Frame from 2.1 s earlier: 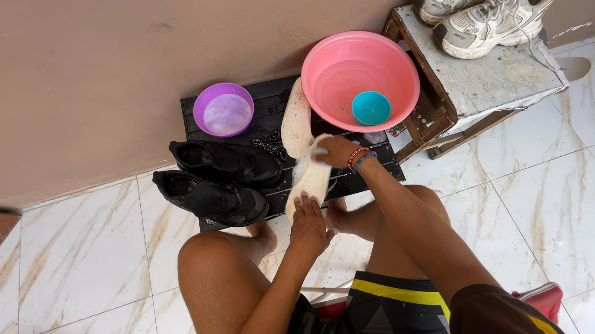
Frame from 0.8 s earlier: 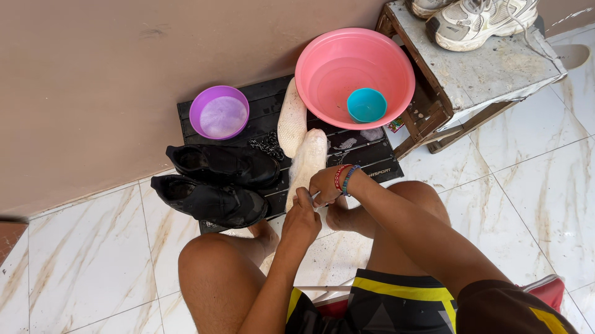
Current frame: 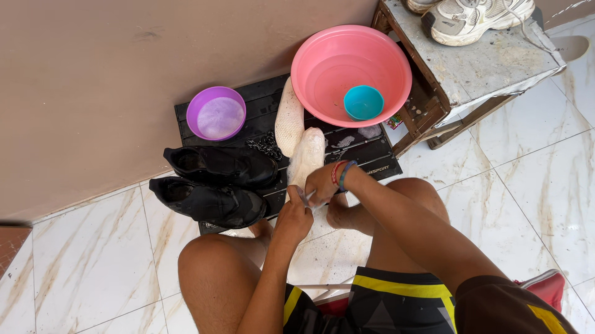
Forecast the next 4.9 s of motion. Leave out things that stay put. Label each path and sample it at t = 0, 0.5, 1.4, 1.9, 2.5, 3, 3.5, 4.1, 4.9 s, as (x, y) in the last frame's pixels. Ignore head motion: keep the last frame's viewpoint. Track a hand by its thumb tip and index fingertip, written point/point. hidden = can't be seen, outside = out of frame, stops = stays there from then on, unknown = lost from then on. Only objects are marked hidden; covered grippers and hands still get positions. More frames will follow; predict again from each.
green and white insole: (305, 169) (304, 170) (308, 179) (310, 184) (309, 183) (307, 178) stops
small white scrub brush: (310, 196) (315, 144) (318, 140) (312, 160) (320, 156) (323, 154) (319, 156) (318, 180) (292, 176)
left hand: (304, 207)/(300, 193) (323, 214)/(310, 191) (307, 230)/(307, 215) (334, 215)/(315, 191) (337, 219)/(315, 191) (331, 216)/(314, 188) (325, 211)/(312, 186) (325, 212)/(314, 189) (322, 217)/(315, 192)
right hand: (311, 205)/(312, 206) (312, 148)/(317, 147) (315, 143)/(319, 144) (302, 167)/(310, 169) (309, 148)/(319, 157) (314, 142)/(326, 147) (311, 145)/(320, 154) (304, 174)/(317, 179) (287, 184)/(288, 174)

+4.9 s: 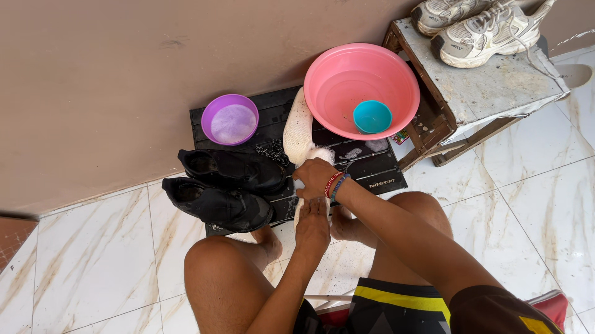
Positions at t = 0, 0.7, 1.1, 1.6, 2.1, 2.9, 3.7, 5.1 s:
green and white insole: (312, 188) (312, 188) (312, 189) (313, 190) (315, 187) (325, 189) (326, 185) (328, 171)
small white scrub brush: (301, 183) (303, 176) (304, 170) (306, 176) (331, 149) (332, 145) (322, 171) (310, 202)
left hand: (328, 226)/(322, 200) (322, 229)/(322, 196) (320, 227)/(322, 196) (318, 223)/(323, 197) (329, 222)/(325, 197) (293, 201)/(294, 182) (298, 190)/(301, 170) (297, 222)/(295, 196)
right hand: (296, 191)/(297, 181) (303, 184)/(301, 173) (303, 179)/(303, 168) (300, 182)/(302, 171) (324, 152)/(331, 144) (324, 147)/(331, 146) (317, 176)/(321, 171) (308, 214)/(302, 207)

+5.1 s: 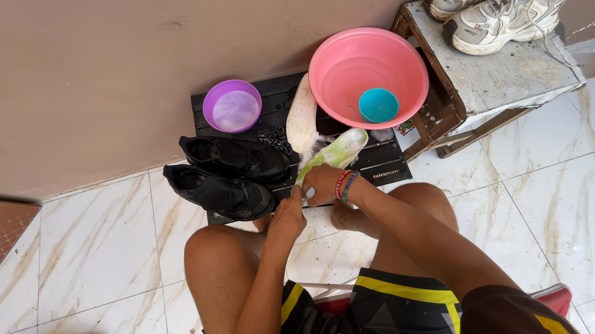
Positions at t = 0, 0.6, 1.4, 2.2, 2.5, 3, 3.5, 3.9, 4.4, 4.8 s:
small white scrub brush: (311, 192) (317, 181) (315, 183) (311, 191) (314, 184) (307, 193) (303, 186) (305, 182) (314, 172) (311, 183)
left hand: (298, 212)/(295, 186) (294, 195)/(299, 181) stops
right hand: (309, 204)/(303, 197) (316, 190)/(313, 183) (313, 190)/(310, 187) (310, 197)/(304, 194) (311, 191)/(309, 184) (302, 203)/(296, 198) (297, 191)/(295, 187) (300, 190)/(297, 185) (308, 185)/(309, 176) (307, 192)/(308, 183)

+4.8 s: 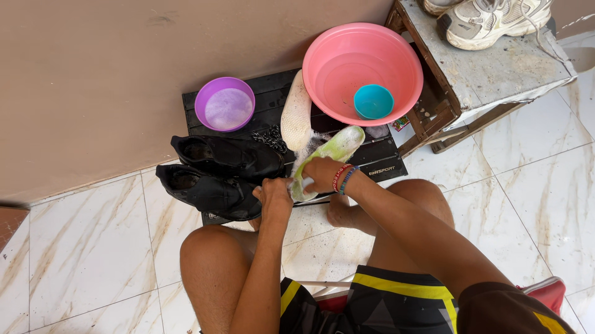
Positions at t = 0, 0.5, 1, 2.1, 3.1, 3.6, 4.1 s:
small white scrub brush: (309, 182) (304, 194) (301, 186) (304, 190) (305, 175) (312, 172) (310, 177)
right hand: (305, 191)/(306, 181) (301, 208)/(298, 200) (295, 196)/(294, 189) (300, 199)/(296, 192) (298, 181)/(299, 174) (307, 178)/(307, 171) (306, 186)/(303, 178)

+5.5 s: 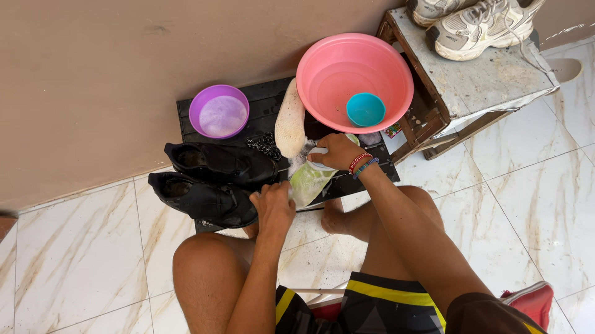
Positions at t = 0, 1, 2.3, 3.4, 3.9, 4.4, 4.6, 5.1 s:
green and white insole: (319, 173) (321, 178) (333, 161) (323, 154) (323, 154) (329, 146) (327, 150) (298, 176)
green and white insole: (289, 120) (289, 120) (289, 120) (288, 110) (287, 133) (276, 195) (272, 209) (254, 230)
small white scrub brush: (319, 156) (316, 152) (322, 140) (333, 163) (339, 166) (337, 166) (332, 168) (333, 189)
left hand: (292, 201)/(288, 192) (316, 211)/(318, 207) (319, 186)/(321, 177) (302, 127)/(276, 111) (299, 131)/(265, 123) (269, 196)/(282, 190) (263, 211)/(275, 203) (240, 241)/(261, 223)
right hand: (309, 157)/(320, 159) (307, 150)/(317, 153) (316, 137)/(324, 141) (322, 158)/(332, 162) (319, 146)/(327, 154) (296, 182)/(307, 169) (302, 176)/(305, 181) (312, 216)/(311, 214)

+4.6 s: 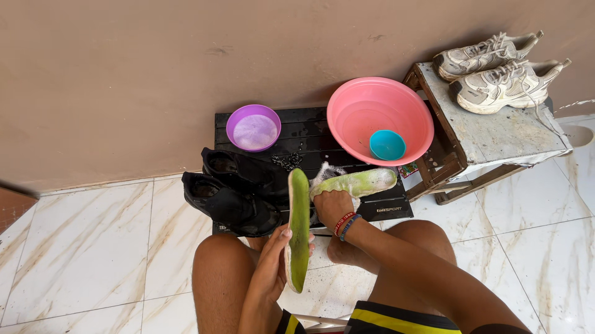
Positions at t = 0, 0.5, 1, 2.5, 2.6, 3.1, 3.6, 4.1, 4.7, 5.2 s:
green and white insole: (354, 185) (332, 203) (323, 166) (332, 145) stops
green and white insole: (297, 230) (283, 246) (291, 243) (336, 205) (336, 205) (337, 207) (346, 211) (349, 207) stops
small white scrub brush: (353, 203) (358, 223) (367, 183) (362, 190) (364, 190) (354, 202) (350, 203) (343, 202) (336, 211) (323, 226)
left hand: (289, 230)/(299, 225) (268, 254)/(287, 241) (278, 252)/(293, 240) (358, 226)/(360, 233) (356, 244)/(350, 238) (331, 252)/(320, 227) (327, 256)/(322, 231) (322, 237)/(310, 213) stops
right hand: (322, 205)/(323, 210) (333, 245)/(332, 244) (340, 194)/(341, 190) (357, 175)/(357, 173) (359, 174)/(358, 172) (344, 201)/(347, 195) (343, 198)/(349, 194) (336, 201)/(337, 195) (331, 210)/(329, 205) (316, 229)/(316, 224)

